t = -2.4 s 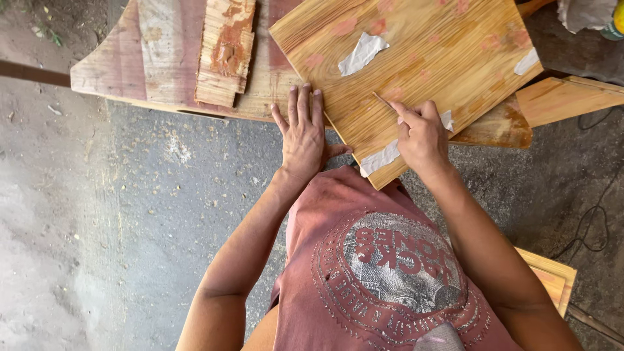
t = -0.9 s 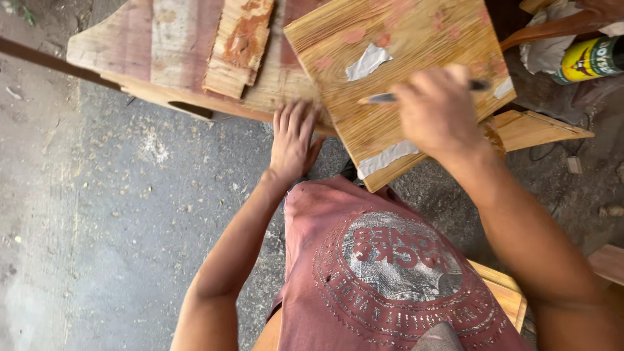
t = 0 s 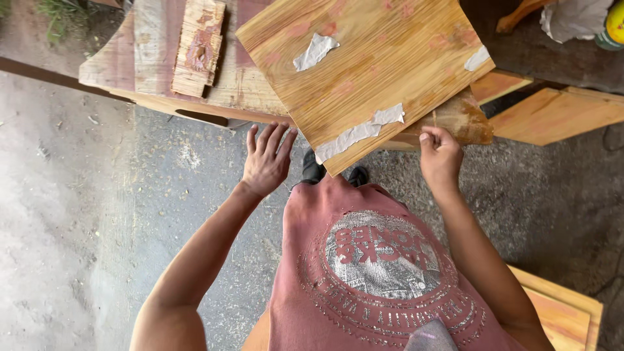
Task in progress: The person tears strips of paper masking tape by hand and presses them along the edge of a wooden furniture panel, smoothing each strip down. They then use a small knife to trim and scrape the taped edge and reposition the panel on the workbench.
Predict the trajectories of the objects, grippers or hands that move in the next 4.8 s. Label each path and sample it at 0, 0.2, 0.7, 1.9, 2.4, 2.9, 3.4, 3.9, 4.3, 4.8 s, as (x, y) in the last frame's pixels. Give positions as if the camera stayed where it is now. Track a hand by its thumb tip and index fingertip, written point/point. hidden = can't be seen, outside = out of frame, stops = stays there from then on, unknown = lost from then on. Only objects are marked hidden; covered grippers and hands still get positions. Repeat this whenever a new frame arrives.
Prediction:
square wooden panel with tape and filler patches: (365, 60) (365, 57) (390, 53) (389, 43) (394, 32) (393, 27) (410, 13) (449, 6) (447, 5) outside
small knife: (435, 125) (431, 129) (471, 120) outside outside outside outside outside outside outside
left hand: (288, 155)/(297, 131) (306, 141)/(315, 120) (347, 105)/(355, 92) (549, 32)/outside (578, 6)/outside outside outside outside outside outside
right hand: (421, 133)/(422, 127) (412, 134)/(410, 135) (497, 87)/(448, 103) outside outside outside outside outside outside (580, 105)/(597, 104)

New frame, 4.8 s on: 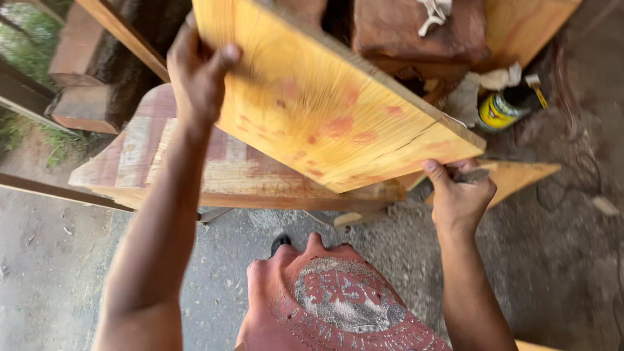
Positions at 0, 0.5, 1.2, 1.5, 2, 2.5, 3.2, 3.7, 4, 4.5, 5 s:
square wooden panel with tape and filler patches: (327, 107) (335, 151) (317, 158) (298, 155) (306, 160) stops
small knife: (468, 175) (377, 261) (345, 241) (374, 251) (360, 190) (372, 196) (391, 176) (409, 191) (417, 203) (338, 188) (347, 197)
small plywood scrap with putty: (160, 154) (160, 154) (160, 154) (160, 154) (160, 154) (160, 154) (160, 154) (160, 154) (160, 154) (160, 154) (232, 156)
left hand: (240, 47)/(221, 44) (383, 119)/(375, 102) (335, 117)/(324, 98) (309, 160)/(291, 130) (331, 210)/(311, 186) (275, 202)/(300, 168) (298, 221)/(305, 206) (275, 239)/(276, 233) (236, 228)/(238, 224) (213, 190)/(169, 180) (238, 204)/(224, 191)
right hand: (425, 160)/(436, 159) (362, 245)/(358, 248) (327, 237)/(325, 241) (364, 256)/(366, 251) (364, 199)/(364, 192) (380, 206)/(376, 197) (400, 180)/(393, 175) (418, 197)/(415, 190) (423, 206)/(420, 199) (347, 192)/(343, 184) (353, 205)/(352, 197)

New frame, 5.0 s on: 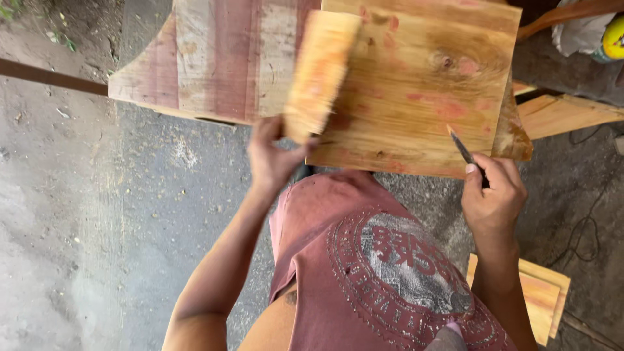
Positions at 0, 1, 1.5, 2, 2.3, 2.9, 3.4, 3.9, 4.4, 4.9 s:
small knife: (465, 154) (406, 146) (399, 159) (496, 189) (451, 177) (449, 174) (442, 176) (441, 173) (446, 176) (488, 151)
small plywood scrap with putty: (320, 76) (397, 122) (395, 119) (386, 91) (379, 92) stops
left hand: (313, 140)/(290, 117) (366, 168)/(350, 127) (363, 163)/(345, 127) (361, 142)/(350, 94) (422, 169)/(417, 121) (411, 171)/(401, 122) (408, 171)/(400, 121) (407, 170)/(400, 122) (406, 170)/(399, 121) (413, 164)/(407, 115)
right hand: (472, 167)/(474, 157) (419, 162)/(413, 147) (416, 166)/(410, 154) (498, 199)/(502, 188) (458, 187)/(457, 178) (455, 187)/(447, 170) (446, 193)/(443, 175) (444, 187)/(441, 168) (452, 184)/(444, 167) (494, 155)/(489, 146)

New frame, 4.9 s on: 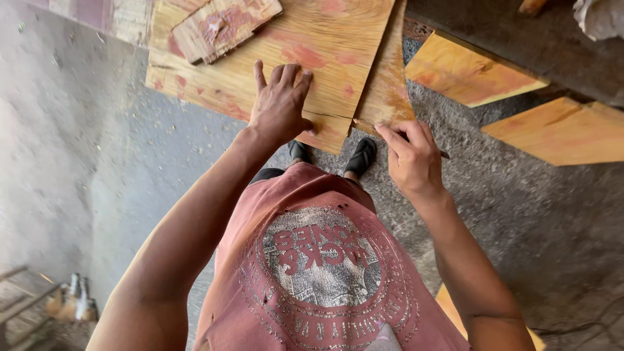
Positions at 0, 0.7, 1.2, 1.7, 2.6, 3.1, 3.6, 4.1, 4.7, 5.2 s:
small knife: (380, 131) (378, 130) (368, 125) (386, 118) (290, 62) (305, 80) (385, 132) (384, 121) (371, 120) (369, 120)
small plywood scrap with putty: (224, 25) (224, 25) (224, 25) (224, 25) (282, 38) (286, 28) (266, 18) stops
left hand: (313, 133)/(308, 72) (320, 136)/(314, 69) (322, 133)/(314, 69) (318, 118)/(312, 68) (277, 89)/(249, 37) (274, 75)/(239, 25) (306, 117)/(276, 56) (298, 113)/(270, 61) (300, 111)/(283, 80) (297, 108)/(286, 75)
right hand: (391, 139)/(378, 124) (384, 135)/(369, 122) (380, 132)/(366, 119) (387, 124)/(379, 111) (304, 79)/(292, 59) (324, 97)/(318, 83) (398, 145)/(390, 131) (396, 130)/(379, 119) (382, 129)/(366, 114) (379, 127)/(368, 116)

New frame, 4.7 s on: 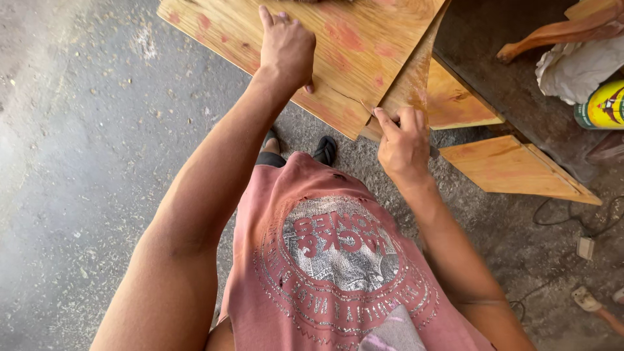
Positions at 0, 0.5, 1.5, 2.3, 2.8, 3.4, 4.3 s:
right hand: (388, 126)/(378, 110) (385, 124)/(378, 112) (382, 124)/(374, 108) (383, 116)/(373, 103) (391, 117)/(380, 106) (404, 124)/(395, 111) (388, 130)/(377, 113)

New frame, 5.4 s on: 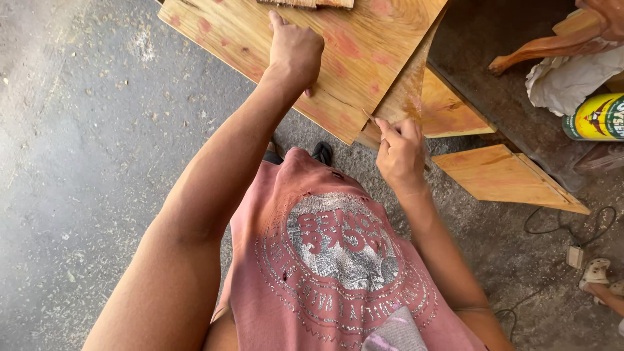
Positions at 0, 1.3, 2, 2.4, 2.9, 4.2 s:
small knife: (375, 120) (343, 141) (348, 150) (341, 147) (345, 169) (380, 123)
left hand: (300, 93)/(299, 63) (307, 100)/(296, 55) (310, 96)/(306, 45) (312, 96)/(305, 45) (313, 95)/(307, 44) (309, 98)/(303, 61)
right hand: (388, 133)/(380, 119) (327, 153)/(342, 143) (339, 154)/(339, 156) (339, 149)/(333, 156) (334, 182)/(351, 173) (390, 137)/(384, 123)

